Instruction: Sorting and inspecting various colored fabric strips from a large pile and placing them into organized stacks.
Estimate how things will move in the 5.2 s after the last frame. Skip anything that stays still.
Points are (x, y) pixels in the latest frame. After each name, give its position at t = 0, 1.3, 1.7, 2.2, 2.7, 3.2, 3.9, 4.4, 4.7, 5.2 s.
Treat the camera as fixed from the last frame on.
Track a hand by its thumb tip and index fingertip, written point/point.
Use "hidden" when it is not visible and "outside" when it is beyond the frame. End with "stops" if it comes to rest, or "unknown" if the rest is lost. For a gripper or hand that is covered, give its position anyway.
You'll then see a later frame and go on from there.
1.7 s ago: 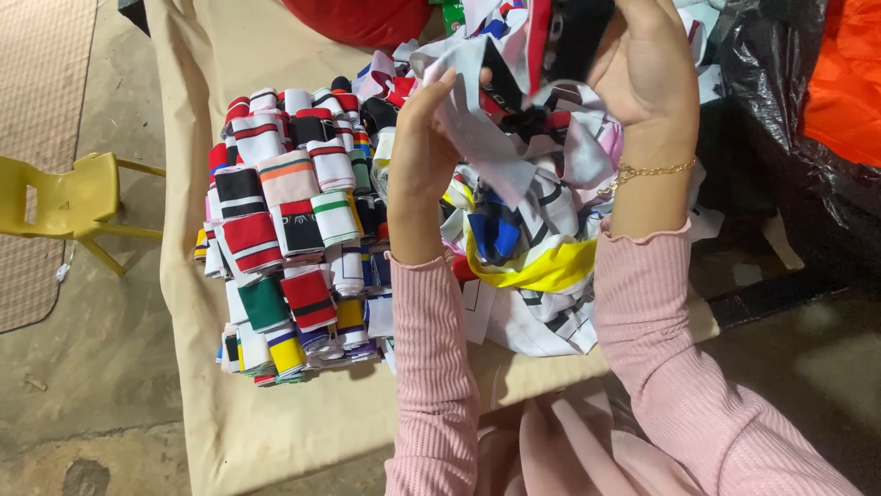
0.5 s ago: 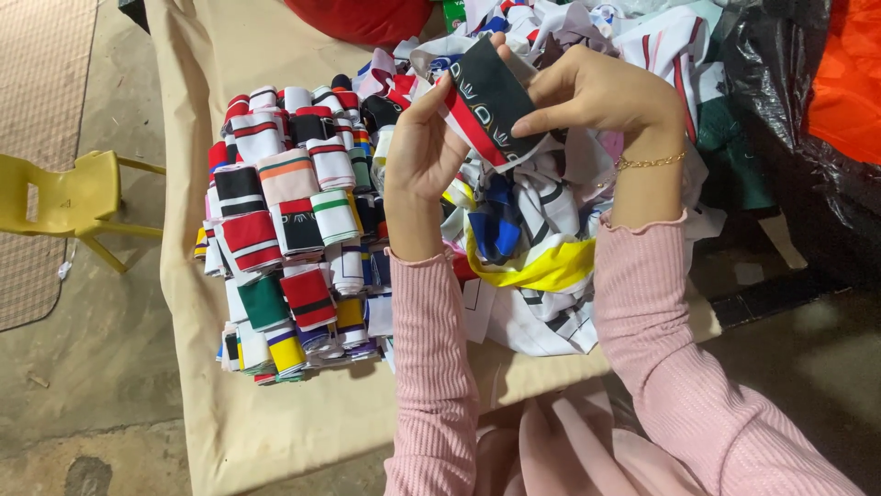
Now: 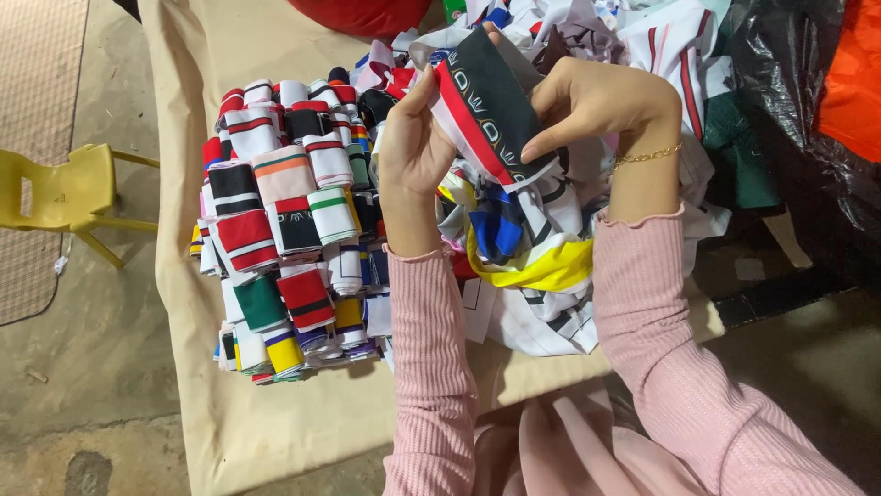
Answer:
black, red and white lettered fabric strip: (490, 110) (470, 97) (494, 66) (493, 96) (482, 101) (488, 117) (483, 114) (488, 111) (486, 110) (481, 98)
left hand: (421, 74)/(441, 64) (450, 71)/(480, 29) (419, 56)/(491, 57) (463, 61)/(517, 43) (437, 60)/(490, 27) (437, 60)/(489, 28) (450, 60)/(495, 24) (441, 63)/(487, 31) (432, 62)/(481, 32) (429, 64)/(462, 30)
right hand: (530, 157)/(506, 142) (494, 128)/(504, 130) (507, 54)/(497, 50) (498, 90)/(514, 100) (509, 128)/(502, 127) (527, 144)/(523, 151) (515, 147)/(514, 142) (514, 131)/(532, 123) (518, 123)/(501, 108) (511, 100)/(498, 91)

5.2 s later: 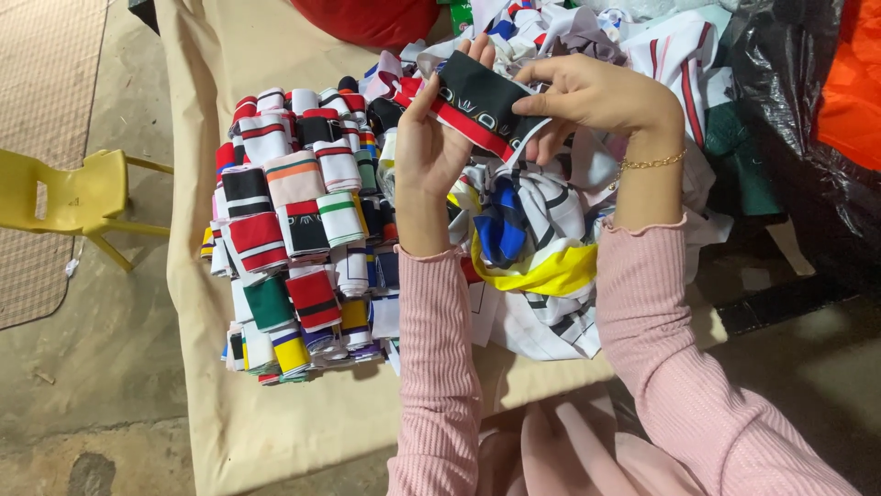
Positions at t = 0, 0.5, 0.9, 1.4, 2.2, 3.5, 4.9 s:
black, red and white lettered fabric strip: (486, 107) (484, 128) (487, 126) (516, 108) (523, 111) (521, 158) (521, 155)
left hand: (436, 75)/(468, 42) (418, 78)/(447, 57) (457, 79)/(487, 71) (526, 139)/(564, 117) (530, 146)/(564, 123) (514, 110)/(488, 106) (466, 93)/(481, 73)
right hand: (515, 109)/(502, 101) (524, 142)/(529, 158) (527, 66)/(489, 52) (544, 38)/outside (561, 17)/(519, 30) (528, 44)/(534, 18) (504, 45)/(502, 76)

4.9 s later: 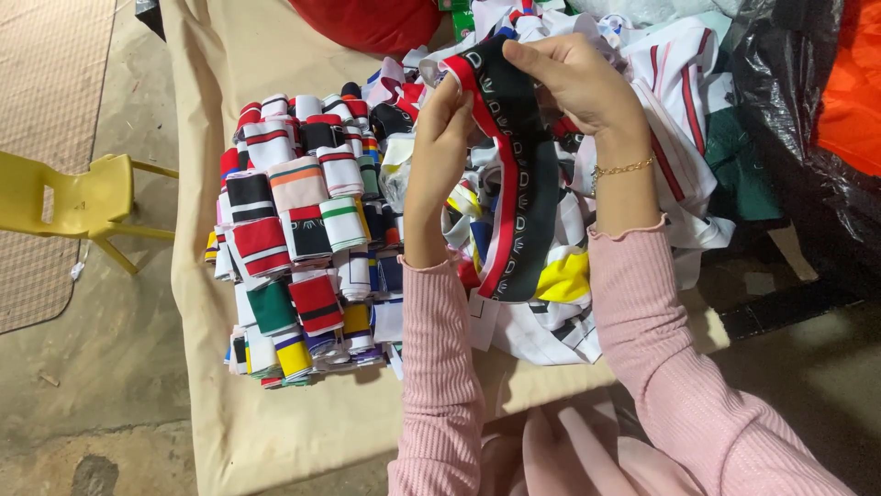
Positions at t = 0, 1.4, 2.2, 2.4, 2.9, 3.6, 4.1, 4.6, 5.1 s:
black, red and white lettered fabric strip: (523, 158) (526, 179) (530, 184) (529, 179) (529, 176) (530, 180) (530, 177) stops
left hand: (468, 97)/(484, 78) (491, 87)/(497, 66) (470, 103)/(489, 82) (462, 90)/(458, 79) (453, 75)/(472, 66) (469, 84)/(472, 72) (475, 83)/(466, 53) (483, 94)/(473, 55) (485, 92)/(472, 52)
right hand: (507, 50)/(504, 80) (532, 67)/(505, 69) (531, 77)/(501, 96) (528, 80)/(507, 96) (528, 89)/(498, 100) (510, 86)/(497, 105) (521, 83)/(502, 80) (518, 96)/(506, 83) (536, 81)/(525, 90)

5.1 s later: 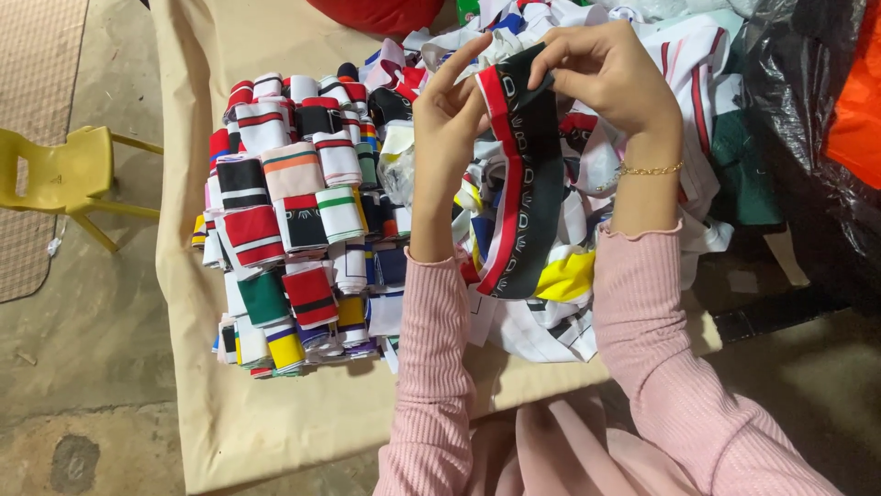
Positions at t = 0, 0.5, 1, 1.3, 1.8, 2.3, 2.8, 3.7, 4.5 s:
left hand: (491, 82)/(480, 39) (473, 95)/(502, 75) (491, 74)/(504, 54) (491, 87)/(491, 50) (497, 84)/(466, 29) (495, 87)/(498, 58) (497, 89)/(500, 63) (502, 81)/(506, 59) (496, 87)/(495, 60)
right hand: (544, 73)/(533, 82) (545, 86)/(524, 96) (542, 65)/(531, 86) (534, 56)/(532, 54) (511, 82)/(506, 48) (529, 76)/(516, 62) (536, 69)/(518, 53) (567, 91)/(525, 99) (533, 71)/(532, 68)

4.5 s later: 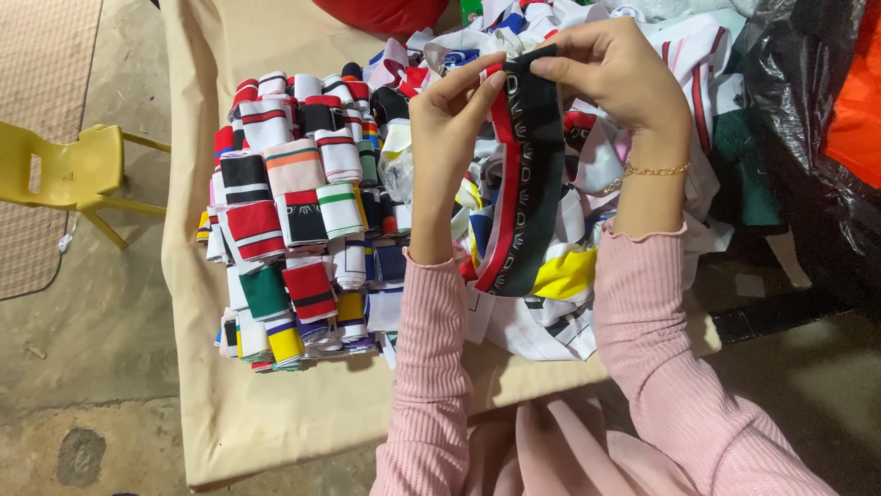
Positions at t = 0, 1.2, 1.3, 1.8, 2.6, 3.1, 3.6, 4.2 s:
left hand: (497, 82)/(497, 55) (498, 84)/(490, 53) (480, 75)/(478, 51) (487, 81)/(493, 54) (470, 69)/(485, 52) (485, 74)/(499, 75) (494, 84)/(505, 81) (510, 94)/(509, 75)
right hand: (535, 67)/(535, 64) (534, 53)/(534, 48) (534, 58)/(537, 45) (527, 72)/(525, 60) (523, 73)/(527, 73) (552, 50)/(532, 44) (540, 61)/(535, 52) (525, 67)/(520, 59)

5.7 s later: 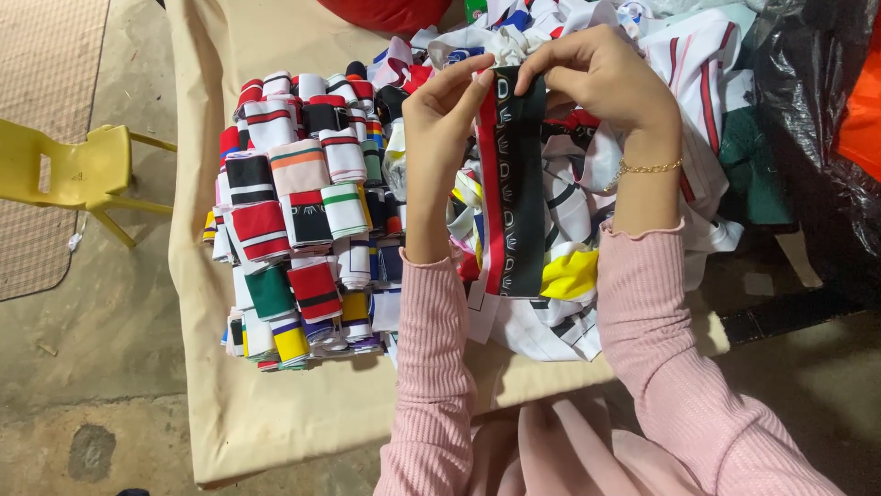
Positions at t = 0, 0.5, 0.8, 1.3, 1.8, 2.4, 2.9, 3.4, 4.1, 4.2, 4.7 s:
black, red and white lettered fabric strip: (513, 179) (509, 175) (513, 172) (513, 164) (514, 166) (517, 154) (512, 144) (514, 141) (515, 140) (515, 138) (503, 133)
left hand: (486, 77)/(490, 58) (474, 75)/(482, 51) (474, 69)/(477, 40) (491, 87)/(496, 65) (479, 89)/(492, 70) (482, 83)/(498, 95) (451, 72)/(478, 83) (467, 83)/(475, 57) (460, 72)/(476, 49) (484, 85)/(497, 70) (482, 78)/(492, 76)
right hand: (541, 74)/(516, 88) (518, 95)/(502, 74) (519, 86)/(522, 82) (521, 96)/(519, 59) (541, 72)/(528, 67) (543, 55)/(530, 70) (520, 73)/(526, 75) (518, 77)/(523, 78) (521, 72)/(520, 67) (521, 70)/(527, 75) (503, 84)/(490, 56)

